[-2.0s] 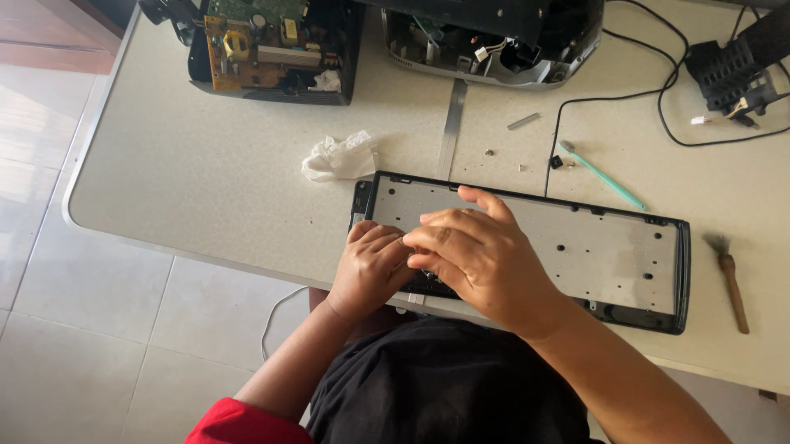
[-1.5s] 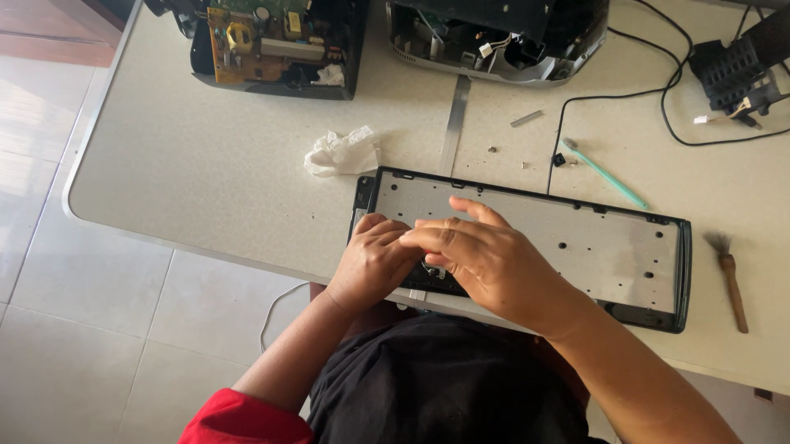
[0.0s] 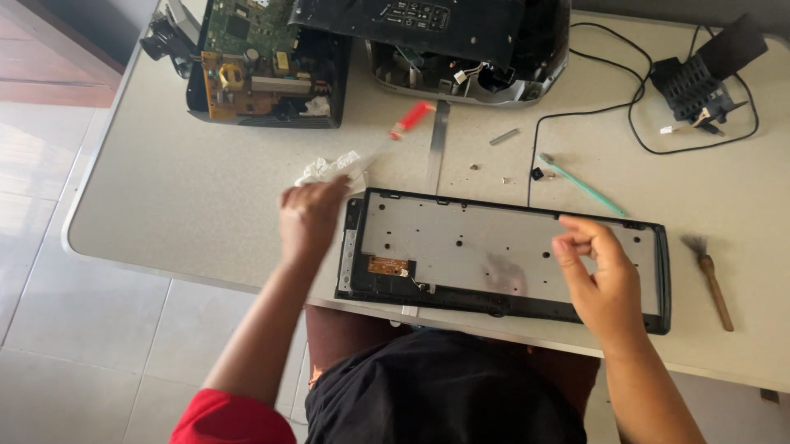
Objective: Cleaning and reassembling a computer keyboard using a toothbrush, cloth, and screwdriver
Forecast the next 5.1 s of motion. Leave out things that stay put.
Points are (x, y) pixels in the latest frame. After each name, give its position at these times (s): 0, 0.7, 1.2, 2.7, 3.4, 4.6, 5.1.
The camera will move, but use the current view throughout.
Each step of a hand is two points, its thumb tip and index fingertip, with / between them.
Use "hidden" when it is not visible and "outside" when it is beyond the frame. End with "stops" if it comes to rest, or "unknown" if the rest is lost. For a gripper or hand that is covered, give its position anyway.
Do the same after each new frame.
red-handled screwdriver: (385, 143) (341, 164) stops
wooden-handled brush: (711, 280) (705, 274) (491, 238) (637, 189) stops
white cleaning cloth: (331, 173) (331, 173) (331, 173) (331, 173) (317, 155) (456, 196) (402, 213)
left hand: (345, 194)/(346, 188) (333, 217)/(332, 203) (359, 251)/(349, 223) (332, 210)/(335, 190) (304, 164)/(301, 167) (361, 253)/(355, 232) (362, 254)/(355, 232)
right hand: (557, 244)/(563, 220) (709, 296)/(721, 283) (514, 257)/(520, 247) (555, 206)/(553, 199) (557, 255)/(553, 246) (417, 263)/(432, 222) (420, 255)/(396, 236)

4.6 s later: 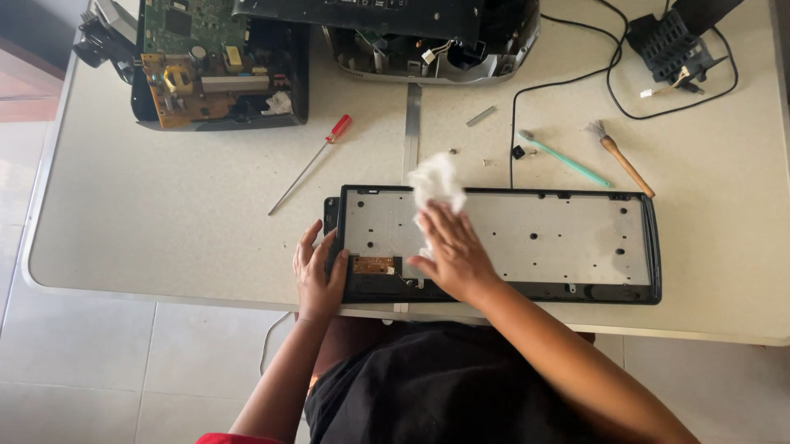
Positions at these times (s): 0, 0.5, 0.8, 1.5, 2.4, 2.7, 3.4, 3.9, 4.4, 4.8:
white cleaning cloth: (437, 187) (382, 210) (352, 215) (380, 179) (374, 219) (426, 189) (475, 182) (452, 249) (491, 236) (485, 209)
right hand: (403, 260)/(416, 214) (406, 250)/(379, 233) (374, 245)/(342, 228) (393, 218)/(368, 200) (394, 254)/(373, 241) (432, 238)/(413, 219) (481, 221)/(463, 207) (456, 305)/(452, 269) (470, 300)/(477, 256) (455, 272)/(470, 228)

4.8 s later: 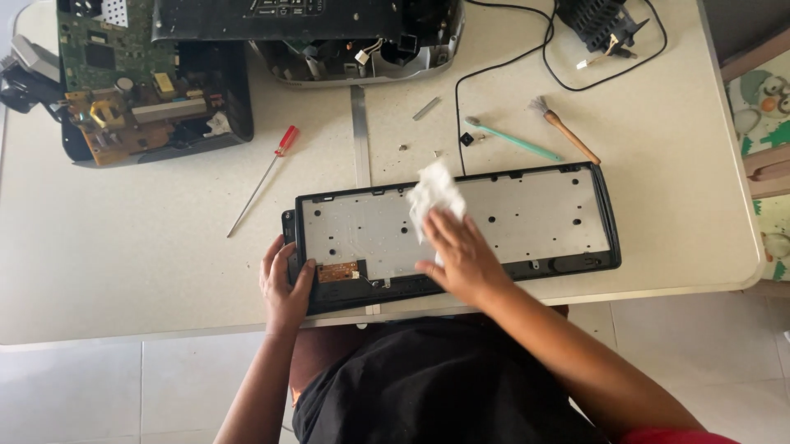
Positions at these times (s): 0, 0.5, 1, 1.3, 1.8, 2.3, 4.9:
white cleaning cloth: (436, 199) (565, 198) (593, 204) (619, 233) (667, 221) stops
black keyboard back shell with membrane and cable: (459, 234) (459, 234) (459, 234) (459, 234) (453, 236) (454, 239) (514, 195)
left hand: (313, 264)/(295, 246) (312, 264)/(294, 246) (312, 264)/(295, 247) (309, 265)/(294, 248) (307, 260)/(294, 246) (299, 254)/(289, 240) (280, 273)/(301, 261)
right hand: (416, 265)/(425, 220) (513, 238)/(540, 208) (572, 236)/(578, 210) (647, 238)/(642, 223) (611, 219)/(612, 212) (618, 232)/(621, 218) (766, 101)/(744, 80)

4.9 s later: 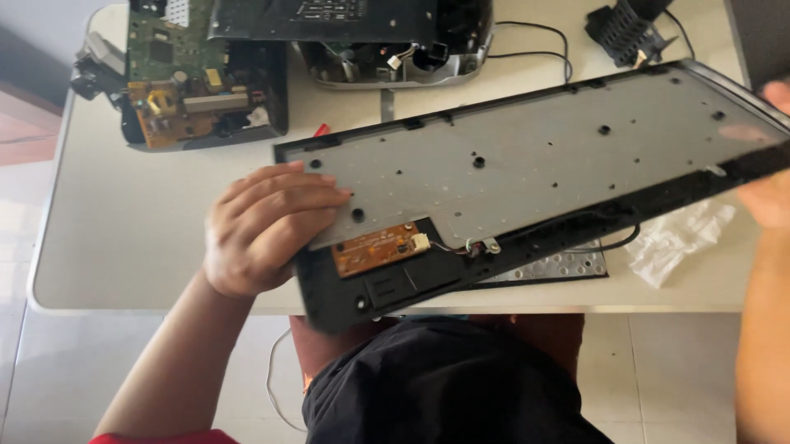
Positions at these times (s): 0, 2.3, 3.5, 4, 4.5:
black keyboard back shell with membrane and cable: (531, 187) (496, 192) (410, 104) (644, 107) (328, 79)
left hand: (314, 226)/(331, 222) (286, 157)/(307, 180) unknown
right hand: outside/(770, 97) (687, 104)/(670, 114) (551, 156)/(517, 158) (468, 170)/(426, 177) (524, 151)/(492, 158)

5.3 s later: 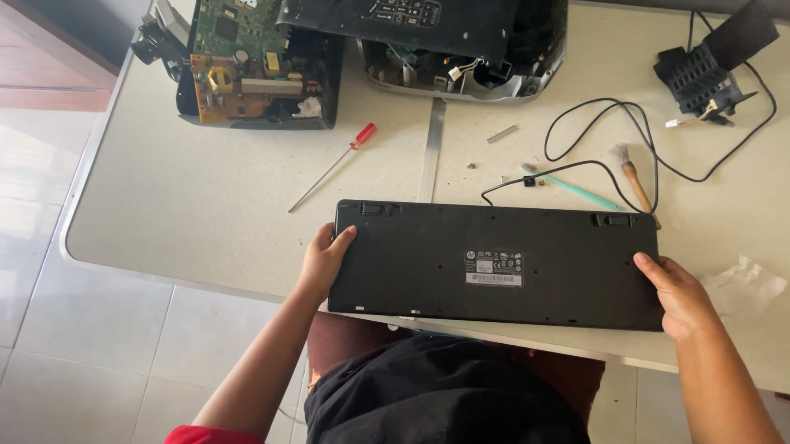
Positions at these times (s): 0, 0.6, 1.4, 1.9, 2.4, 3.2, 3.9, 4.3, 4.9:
left hand: (352, 227)/(351, 239) (353, 230)/(336, 219) (345, 228)/(339, 218) (343, 229)/(339, 218) (327, 225)/(329, 229) (320, 250)/(320, 247) (313, 259)/(313, 255) (326, 213)/(332, 222) (332, 269)/(322, 261)
right hand: (637, 255)/(641, 267) (633, 255)/(644, 257) (637, 256)/(646, 252) (631, 258)/(635, 258) (657, 251)/(649, 240) (687, 265)/(684, 263) (694, 275)/(682, 289) (657, 245)/(653, 247) (635, 241)/(635, 244)

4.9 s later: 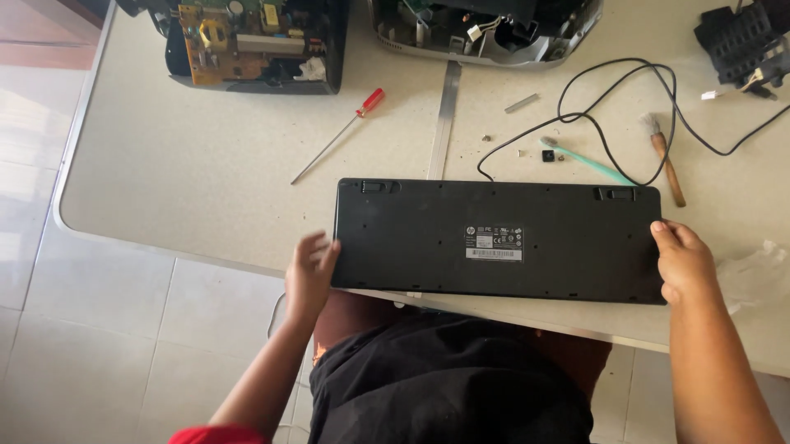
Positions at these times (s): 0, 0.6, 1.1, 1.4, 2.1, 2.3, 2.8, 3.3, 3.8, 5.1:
black keyboard back shell with membrane and cable: (497, 241) (505, 235) (511, 225) (515, 222) (511, 207) (510, 207) (514, 204) (512, 206) (494, 244) (493, 253)
left hand: (338, 248)/(327, 239) (341, 238)/(347, 249) (340, 221)/(346, 234) (334, 195)/(326, 215) (479, 232)/(478, 206) (477, 231)/(477, 205) (472, 225)/(472, 200) (470, 225)/(468, 200) (455, 287)/(465, 266) (332, 154)/(336, 171)
right hand: (656, 225)/(655, 227) (662, 221)/(666, 206) (580, 279)/(578, 238) (582, 271)/(582, 228) (674, 277)/(682, 223) (687, 274)/(687, 236) (646, 255)/(639, 226) (709, 277)/(715, 228) (667, 325)/(664, 288) (685, 200)/(661, 232)

